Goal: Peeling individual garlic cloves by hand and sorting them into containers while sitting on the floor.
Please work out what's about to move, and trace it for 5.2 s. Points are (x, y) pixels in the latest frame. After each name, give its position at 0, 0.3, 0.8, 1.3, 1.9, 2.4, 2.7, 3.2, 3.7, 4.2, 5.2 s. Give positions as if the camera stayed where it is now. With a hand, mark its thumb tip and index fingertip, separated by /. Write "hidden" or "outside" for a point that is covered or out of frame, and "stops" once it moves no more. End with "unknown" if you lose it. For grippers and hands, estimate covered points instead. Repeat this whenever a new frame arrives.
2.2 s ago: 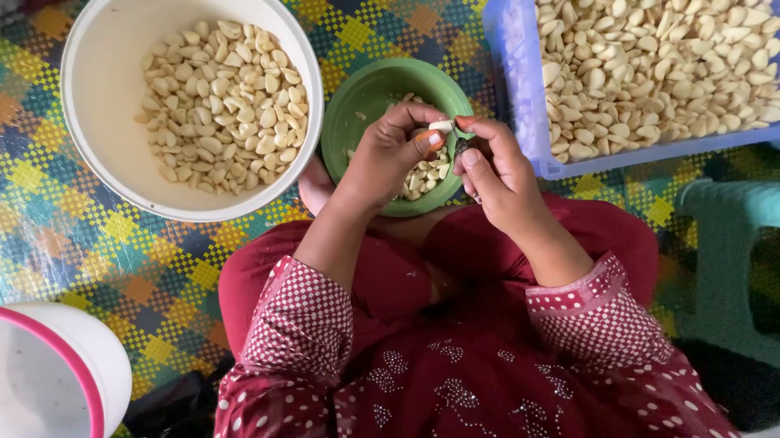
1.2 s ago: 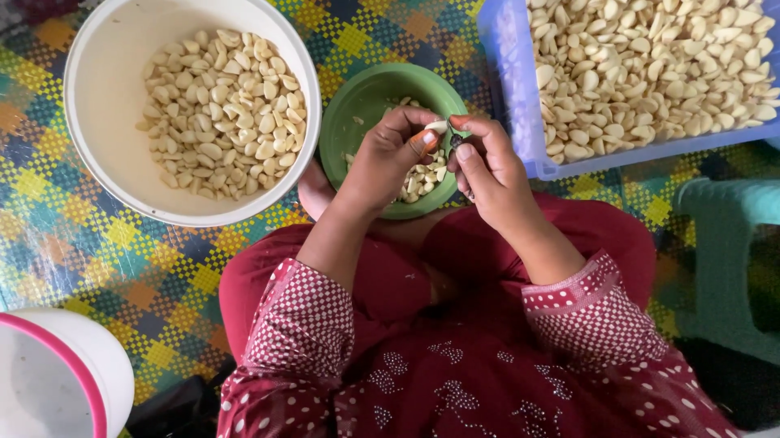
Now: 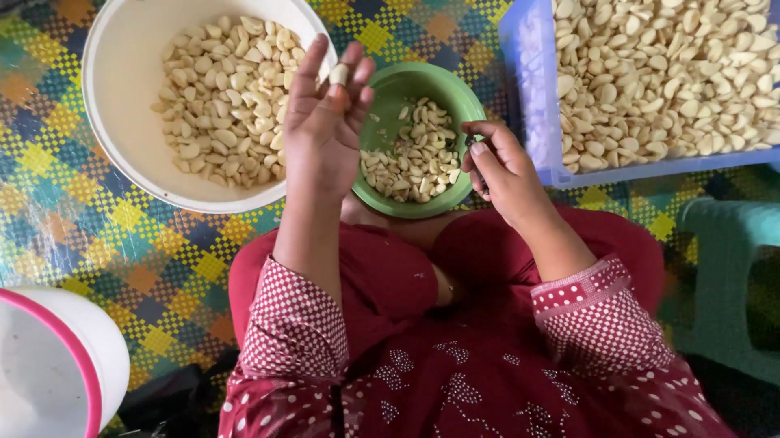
small dark-handled knife: (473, 142) (470, 144) (472, 142) (473, 144) (477, 143) (472, 145) (470, 146) (490, 167) (488, 165) (484, 166) (482, 148)
garlic clove: (340, 75) (374, 78) (217, 48) hidden hidden hidden hidden hidden hidden hidden hidden
garlic clove: hidden hidden hidden hidden hidden hidden hidden (422, 109) (459, 140) (463, 142) hidden
left hand: (342, 91)/(323, 43) (354, 82)/(381, 60) (214, 63)/(226, 31) (245, 100)/(262, 85) (252, 75)/(260, 82) (249, 101)/(251, 78) (256, 100)/(253, 95) (420, 121)/(413, 97) (459, 152)/(457, 128) (459, 152)/(457, 130) (242, 93)/(263, 69)
right hand: (476, 147)/(462, 133) (474, 148)/(461, 130) (476, 146)/(465, 125) (476, 149)/(466, 129) (479, 149)/(469, 130) (475, 151)/(463, 132) (474, 152)/(462, 135) (497, 175)/(483, 136) (496, 172)/(479, 136) (497, 174)/(483, 142) (486, 151)/(468, 130)

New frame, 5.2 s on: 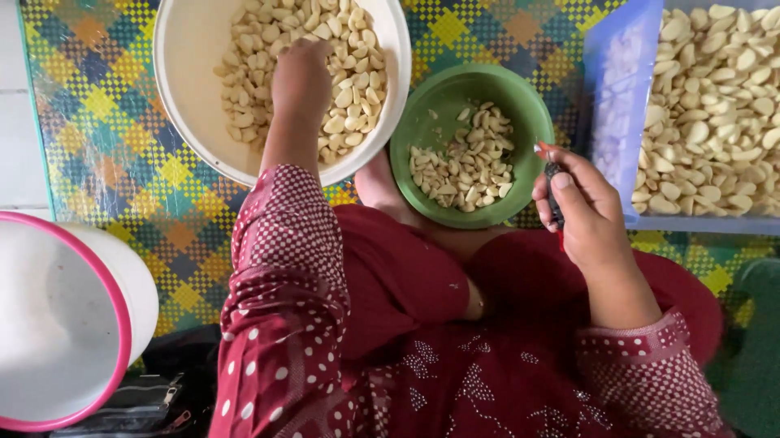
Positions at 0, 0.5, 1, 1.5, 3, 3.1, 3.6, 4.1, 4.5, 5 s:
small dark-handled knife: (552, 172) (546, 168) (540, 167) (549, 171) (566, 153) (578, 148) (545, 160) (537, 165) stops
garlic clove: hidden hidden (477, 118) (515, 139) (533, 162) (529, 164) (504, 133) (294, 55) hidden hidden
left hand: (306, 67)/(331, 45) (321, 60)/(323, 47) (480, 134)/(472, 99) (517, 152)/(510, 124) (532, 170)/(531, 151) (528, 172)/(529, 151) (498, 142)/(501, 121) (323, 61)/(312, 31) (346, 99)/(357, 73) (245, 103)/(239, 61)
right hand: (557, 176)/(540, 148) (551, 173)/(534, 148) (543, 169)/(526, 147) (556, 179)/(548, 148) (580, 162)/(569, 143) (586, 161)/(577, 140) (550, 165)/(535, 143) (512, 172)/(519, 172) (515, 171)/(513, 156) (514, 169)/(512, 163)

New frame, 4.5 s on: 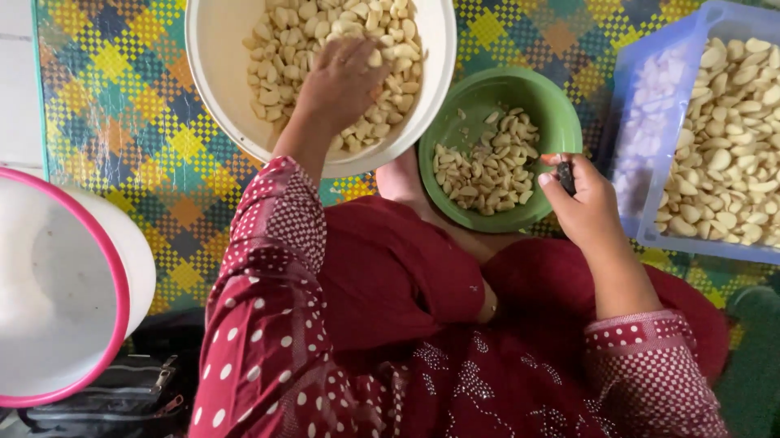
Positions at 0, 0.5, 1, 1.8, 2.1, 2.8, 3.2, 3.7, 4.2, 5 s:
small dark-handled knife: (565, 174) (564, 170) (560, 170) (532, 186) (548, 166) (619, 136) (622, 129) (618, 132) (589, 135) (603, 146)
green plastic bowl: (501, 150) (501, 150) (501, 150) (501, 150) (501, 150) (500, 134) (517, 121) (522, 148) (512, 144) (512, 144)
left hand: (379, 84)/(392, 58) (271, 76)/(269, 31) (243, 113)/(229, 74) (224, 107)/(218, 70) (242, 92)/(212, 55) (496, 201)/(494, 200) (498, 202)/(501, 198) (476, 160)/(480, 155) (485, 156)/(487, 149) (542, 128)/(546, 102)
right hand: (546, 175)/(544, 161) (544, 173)/(541, 167) (537, 172)/(538, 177) (519, 192)/(517, 180) (538, 176)/(537, 158) (609, 144)/(608, 122) (610, 138)/(604, 120) (609, 139)/(607, 117) (583, 143)/(581, 122) (604, 154)/(597, 123)

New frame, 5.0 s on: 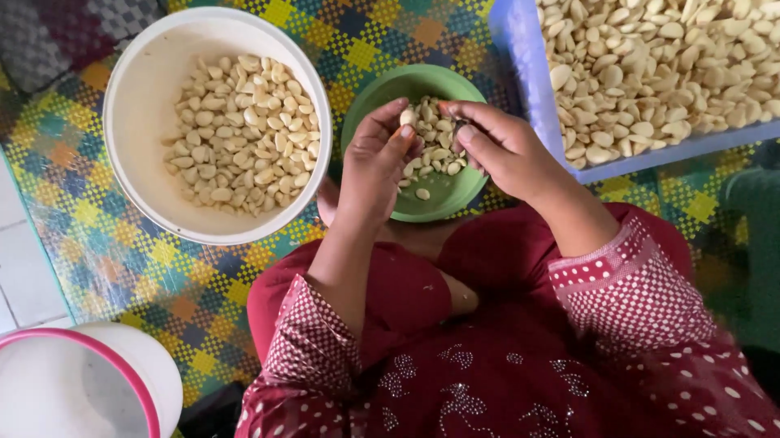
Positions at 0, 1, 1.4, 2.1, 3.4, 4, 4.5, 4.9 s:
small dark-handled knife: (461, 125) (443, 136) (435, 147) (458, 124) (459, 115) (455, 125) (445, 138) (443, 139)
garlic clove: (407, 117) (430, 139) (416, 132) (411, 125) hidden hidden hidden hidden
garlic clove: hidden hidden hidden hidden hidden (407, 111) (414, 114) (426, 119)
left hand: (407, 131)/(403, 108) (431, 149)/(427, 133) (419, 139)/(413, 120) (403, 132)/(406, 115) (401, 146)/(396, 141) (398, 118)/(400, 108) (407, 121)/(415, 99) (421, 130)/(428, 116)
right hand: (463, 132)/(447, 108) (446, 142)/(435, 121) (436, 153)/(424, 119) (456, 126)/(445, 110) (462, 123)/(451, 98) (455, 131)/(443, 101) (447, 146)/(436, 108) (447, 147)/(439, 100)

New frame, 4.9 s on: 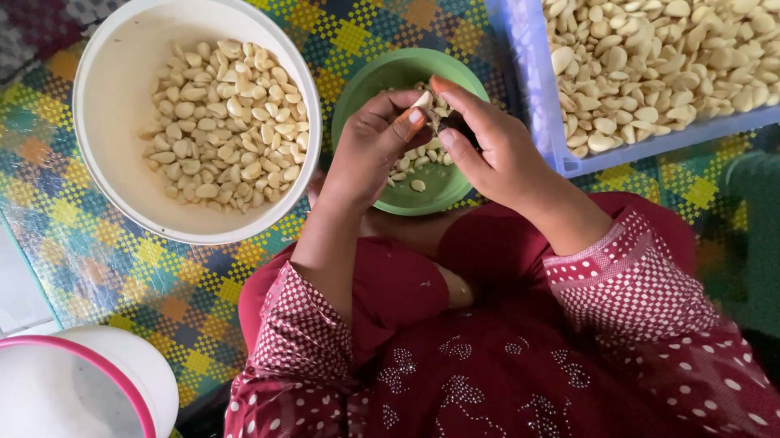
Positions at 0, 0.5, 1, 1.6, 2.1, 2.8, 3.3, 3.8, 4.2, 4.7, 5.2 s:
small dark-handled knife: (441, 124) (446, 118) (449, 117) (452, 114) (445, 107) (442, 109) (443, 106) (446, 104) (450, 99) (450, 99) (443, 100)
left hand: (418, 114)/(424, 98) (424, 122)/(428, 107) (424, 120)/(427, 102) (417, 123)/(420, 108) (248, 120)/(258, 98) (378, 151)/(382, 141) (397, 115)/(406, 105) (419, 178)/(431, 167) (435, 176)/(435, 169) (401, 105)/(410, 90) (260, 138)/(286, 112)
right hand: (446, 133)/(436, 81) (449, 127)/(436, 89) (450, 124)/(437, 90) (459, 119)/(444, 102) (446, 118)/(430, 96) (446, 122)/(432, 94) (442, 115)/(425, 85) (449, 113)/(433, 82) stops

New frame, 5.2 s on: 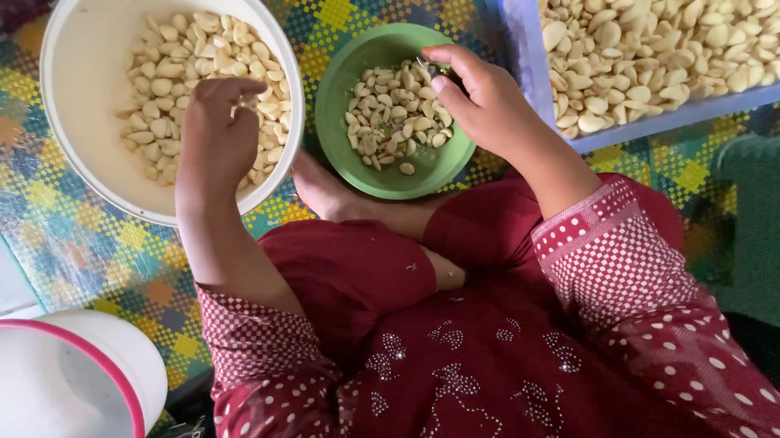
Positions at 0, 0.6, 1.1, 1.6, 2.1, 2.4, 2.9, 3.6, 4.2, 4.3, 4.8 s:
small dark-handled knife: (433, 72) (438, 67) (457, 81) (479, 91) (488, 86) (476, 66) (456, 87) (444, 94) (439, 105) (439, 105) (426, 115)
garlic clove: hidden hidden hidden hidden (384, 132) (393, 99) (382, 97) (380, 87) (391, 81) (393, 79) (409, 90)
left hand: (241, 111)/(268, 84) (409, 141)/(421, 119) (413, 135)/(411, 121) (402, 139)/(403, 116) (395, 141)/(392, 119) (393, 111)/(390, 89) (373, 103)/(375, 82) (380, 89)/(380, 73) (390, 92)/(382, 63) (395, 92)/(388, 63) (415, 104)/(407, 77)
right hand: (438, 82)/(424, 52) (443, 79)/(427, 46) (457, 93)/(442, 63) (480, 94)/(474, 71) (486, 90)/(480, 66) (477, 72)/(469, 50) (460, 95)/(449, 70) (447, 102)/(437, 78) (442, 112)/(428, 85) (442, 113)/(428, 85) (430, 120)/(416, 80)

